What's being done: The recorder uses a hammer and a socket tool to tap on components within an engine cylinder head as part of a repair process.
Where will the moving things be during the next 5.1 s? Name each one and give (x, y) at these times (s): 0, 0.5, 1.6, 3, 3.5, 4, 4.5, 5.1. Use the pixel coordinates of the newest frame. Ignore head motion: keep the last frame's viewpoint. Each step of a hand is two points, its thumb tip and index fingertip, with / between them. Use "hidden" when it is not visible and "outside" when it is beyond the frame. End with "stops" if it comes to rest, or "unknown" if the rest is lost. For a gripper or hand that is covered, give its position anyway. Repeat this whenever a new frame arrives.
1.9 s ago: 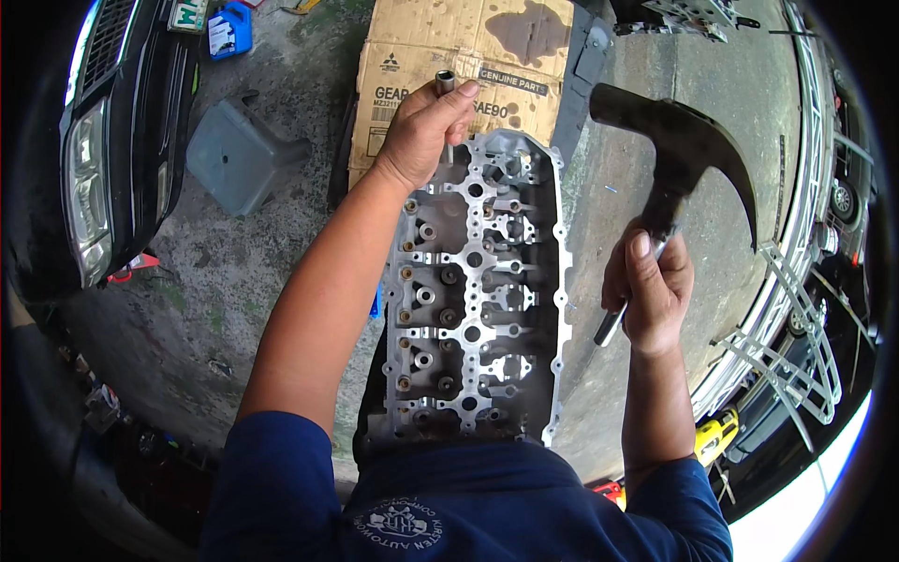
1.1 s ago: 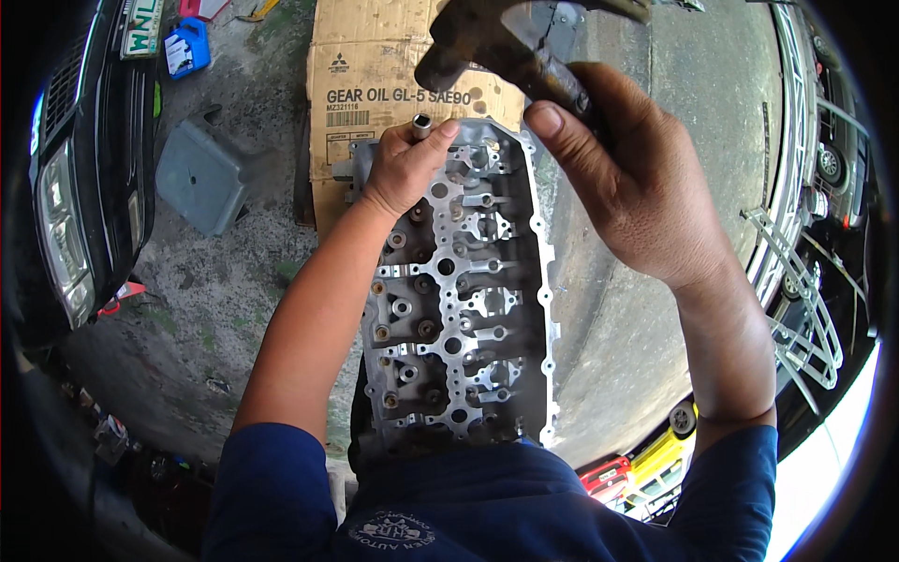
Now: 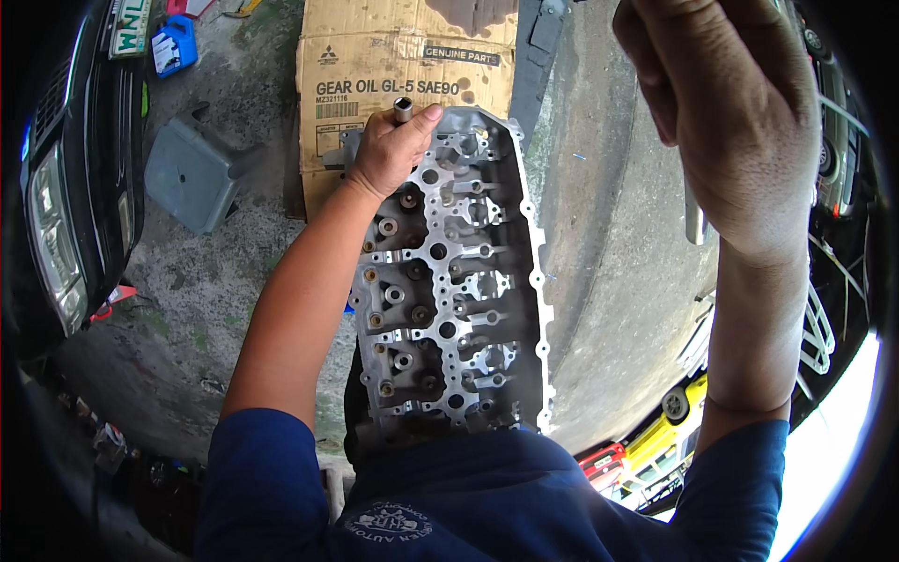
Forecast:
claw hammer with metal handle: (694, 218) (623, 15) (542, 119) (546, 130) (693, 343) (680, 304) (470, 151) (688, 154)
long metal socket tool: (403, 119) (398, 99) (398, 134) (401, 141) (403, 145) (414, 141) (410, 153) (406, 193)
left hand: (439, 110)/(417, 142) (443, 90)/(422, 130) (443, 121)/(419, 151) (448, 124)/(439, 152) (444, 132)/(429, 161) (460, 131)/(434, 164) (448, 135)/(440, 161) (453, 180)/(421, 217)
right hand: outside (572, 2)/(568, 22) (522, 161)/(553, 148) (512, 146)/(538, 141) unknown

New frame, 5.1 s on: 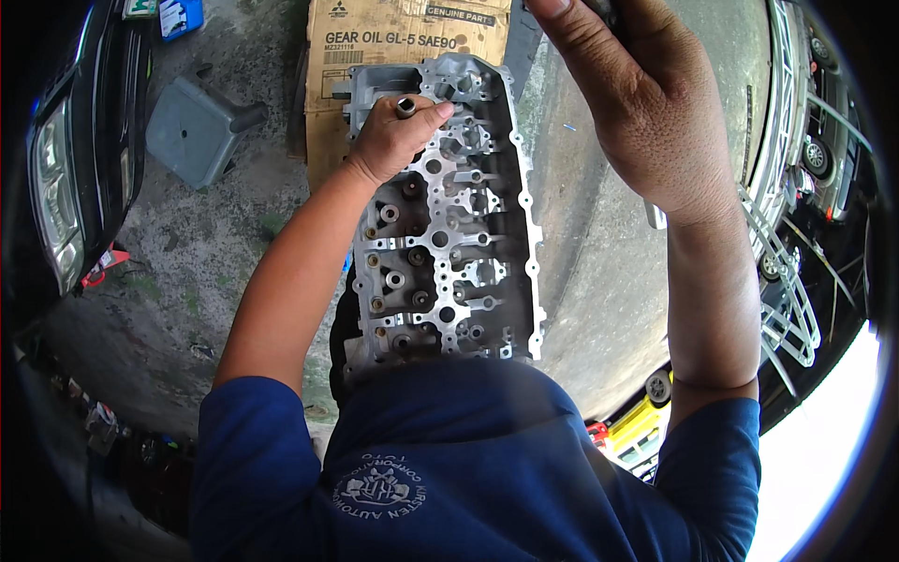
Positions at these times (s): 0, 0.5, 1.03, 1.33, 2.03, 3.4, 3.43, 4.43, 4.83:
claw hammer with metal handle: (601, 11) (480, 127) (674, 15) (498, 124) (549, 66) (577, 145) (577, 147) (566, 142) (557, 114)
long metal socket tool: (406, 117) (408, 118) (411, 119) (416, 131) (430, 121) (378, 101) (380, 102) (413, 117) (419, 132)
left hand: (448, 106)/(418, 138) (457, 121)/(450, 130) (450, 111)/(431, 142) (449, 119)/(432, 143) (473, 121)/(466, 141) (353, 69)/(385, 127) (358, 69)/(389, 129) (428, 115)/(419, 144) (453, 121)/(426, 154)
right hand: outside (479, 137)/(510, 123) (573, 38)/(563, 21) (487, 142)/(518, 134) (513, 85)/(527, 67) (563, 152)/(561, 140) (562, 153)/(561, 142) (547, 147)/(549, 107) (532, 123)/(533, 92)

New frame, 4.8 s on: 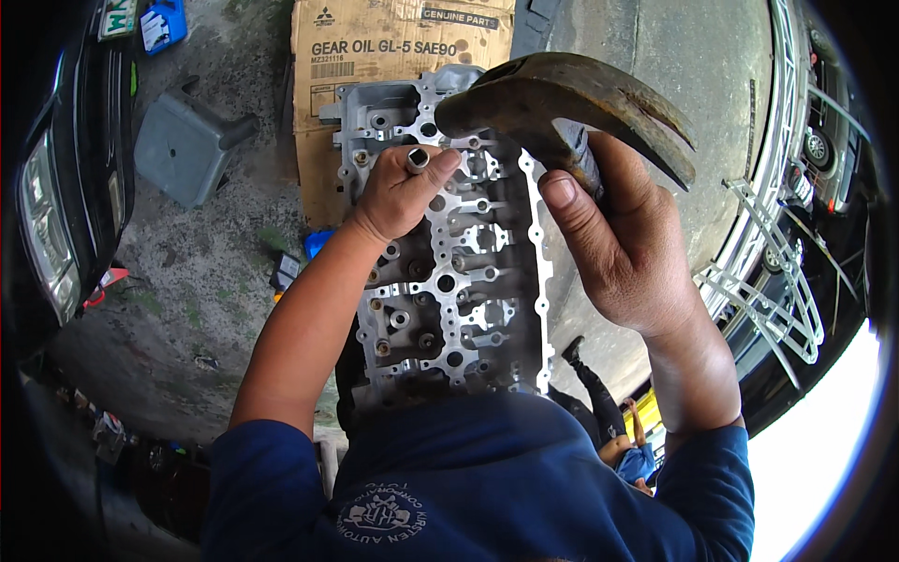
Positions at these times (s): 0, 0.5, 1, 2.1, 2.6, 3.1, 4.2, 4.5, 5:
claw hammer with metal handle: (580, 169) (661, 107) (675, 178) (571, 212) (638, 432) (683, 242) (763, 285) (701, 198) (596, 263)
long metal socket tool: (417, 167) (436, 168) (394, 141) (424, 182) (425, 184) (399, 162) (418, 175) (408, 152) (414, 228)
left hand: (454, 155)/(425, 191) (461, 159)/(465, 167) (431, 141)/(415, 175) (475, 194)/(428, 214) (471, 195)/(430, 217) (461, 168)/(415, 201) (460, 187)/(427, 208) (469, 166)/(428, 194) (464, 244)/(451, 257)
right hand: (551, 185)/(550, 135) (647, 132)/(594, 101) (652, 183)/(628, 158) (541, 253)/(571, 227) (847, 340)/(712, 295) (634, 276)/(629, 234) (712, 305)/(642, 166) (647, 213)/(625, 157) (559, 304)/(581, 259)

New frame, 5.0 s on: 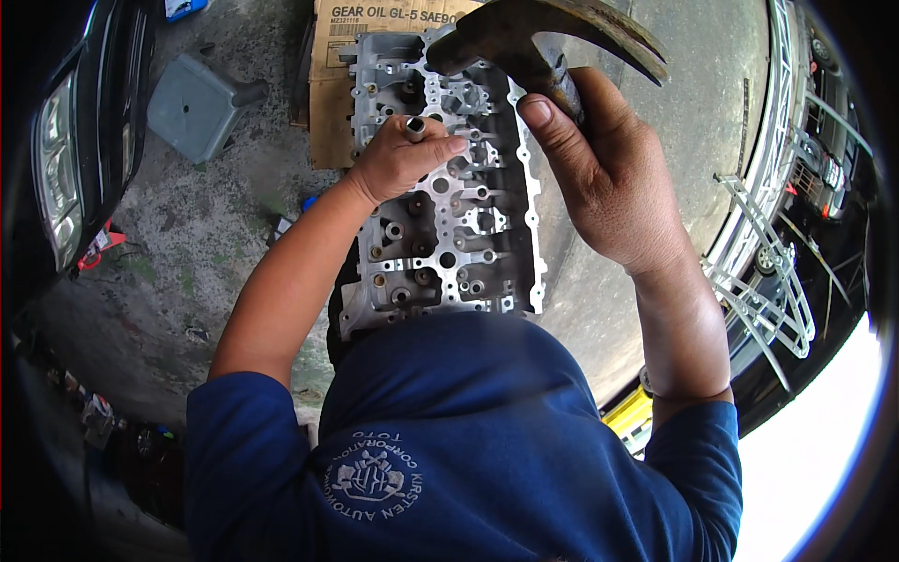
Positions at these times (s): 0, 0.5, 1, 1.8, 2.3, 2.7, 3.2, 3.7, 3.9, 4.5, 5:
claw hammer with metal handle: (558, 93) (526, 132) (532, 135) (562, 158) (525, 169) (849, 143) (655, 200) (574, 257) (574, 274) (806, 367) (700, 262)
long metal socket tool: (414, 133) (431, 141) (438, 134) (420, 163) (429, 161) (429, 165) (418, 176) (430, 210) (436, 205) (444, 210) (428, 204)
left hand: (458, 146)/(445, 163) (470, 153)/(440, 172) (476, 148)/(445, 167) (468, 178)/(432, 200) (471, 172)/(433, 195) (467, 181)/(439, 198) (467, 196)/(442, 217) (473, 232)/(451, 247) (471, 229)/(448, 244) (477, 237)/(451, 244) (477, 245)/(445, 257)
right hand: (531, 109)/(550, 107) (504, 159)/(531, 147) (513, 164)/(534, 132) (535, 191)/(551, 154) (504, 200)/(544, 191) (618, 151)/(589, 133) (625, 216)/(619, 183) (543, 285)/(551, 221) (541, 304)/(548, 237) (785, 437)/(737, 310) (669, 282)/(652, 230)

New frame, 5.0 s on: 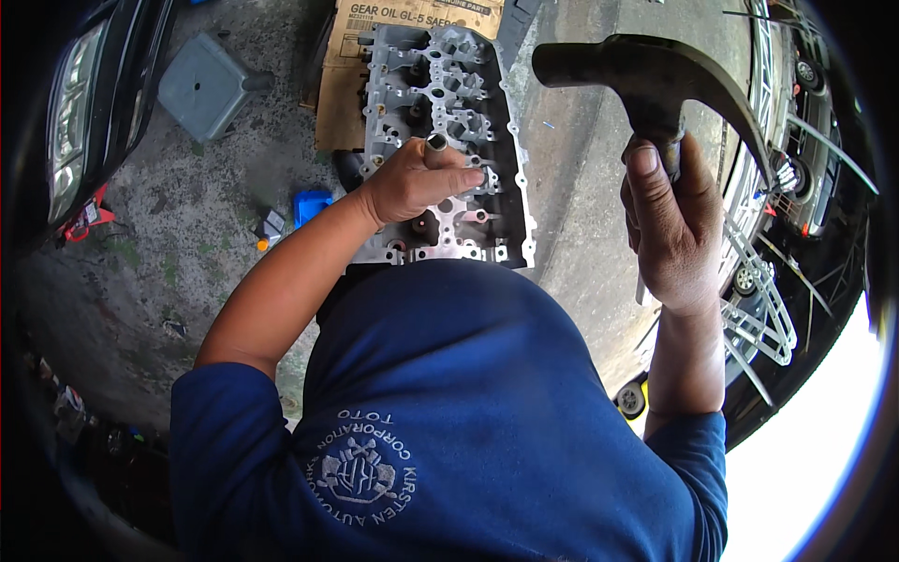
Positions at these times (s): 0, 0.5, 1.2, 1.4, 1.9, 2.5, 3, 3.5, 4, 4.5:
claw hammer with metal handle: (663, 140) (591, 188) (592, 186) (533, 193) (596, 182) (638, 209) (643, 207) (792, 236) (686, 181) (642, 156)
long metal socket tool: (435, 149) (442, 165) (446, 179) (449, 185) (446, 182) (481, 173) (485, 180) (479, 178) (480, 129) (466, 147)
left hand: (477, 185)/(447, 200) (478, 187)/(456, 201) (490, 202)/(444, 211) (491, 204)/(459, 212) (486, 207)/(447, 216) (518, 205)/(483, 206) (517, 209)/(482, 212) (508, 205)/(470, 211) (526, 161)/(485, 169) (502, 176)/(469, 181)
right hand: (642, 151)/(623, 129) (565, 207)/(567, 178) (568, 205)/(571, 191) (518, 219)/(545, 214) (576, 202)/(574, 201) (625, 223)/(615, 219) (626, 222)/(621, 214) (821, 265)/(737, 250) (675, 186)/(654, 179) (630, 165)/(623, 165)

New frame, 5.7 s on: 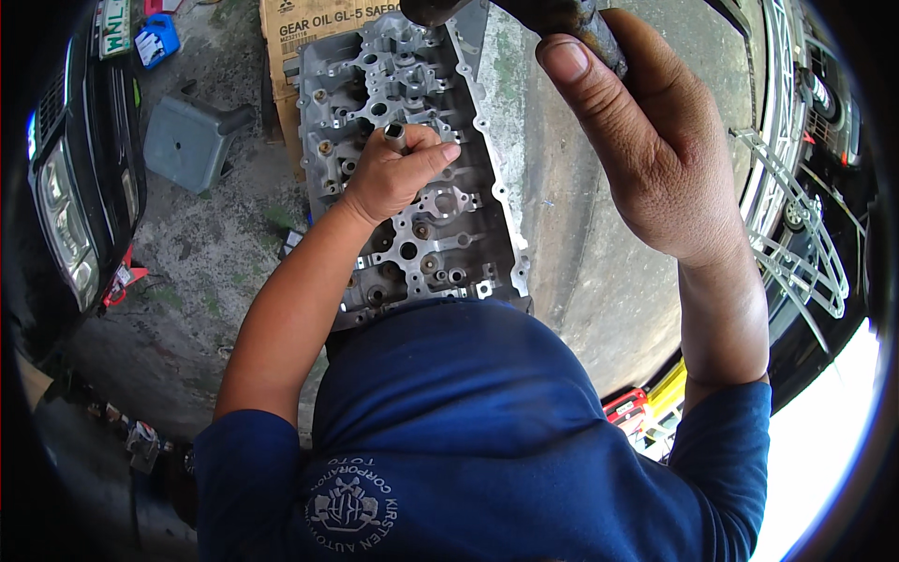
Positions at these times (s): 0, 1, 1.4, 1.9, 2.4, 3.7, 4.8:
claw hammer with metal handle: (593, 35) (609, 16) outside outside outside (536, 1) outside
long metal socket tool: (395, 139) (387, 105) (399, 118) (364, 88) (384, 85) (385, 51) (358, 8)
left hand: (449, 151)/(414, 173) (440, 118)/(404, 139) (445, 130)/(411, 148) (426, 96)/(392, 120) (433, 94)/(398, 113) (425, 62)/(397, 80) (408, 10)/(376, 34)
right hand: (547, 57)/(556, 63) (584, 28)/(568, 23) (529, 4)/(523, 15) outside outside (503, 5)/(534, 32) outside

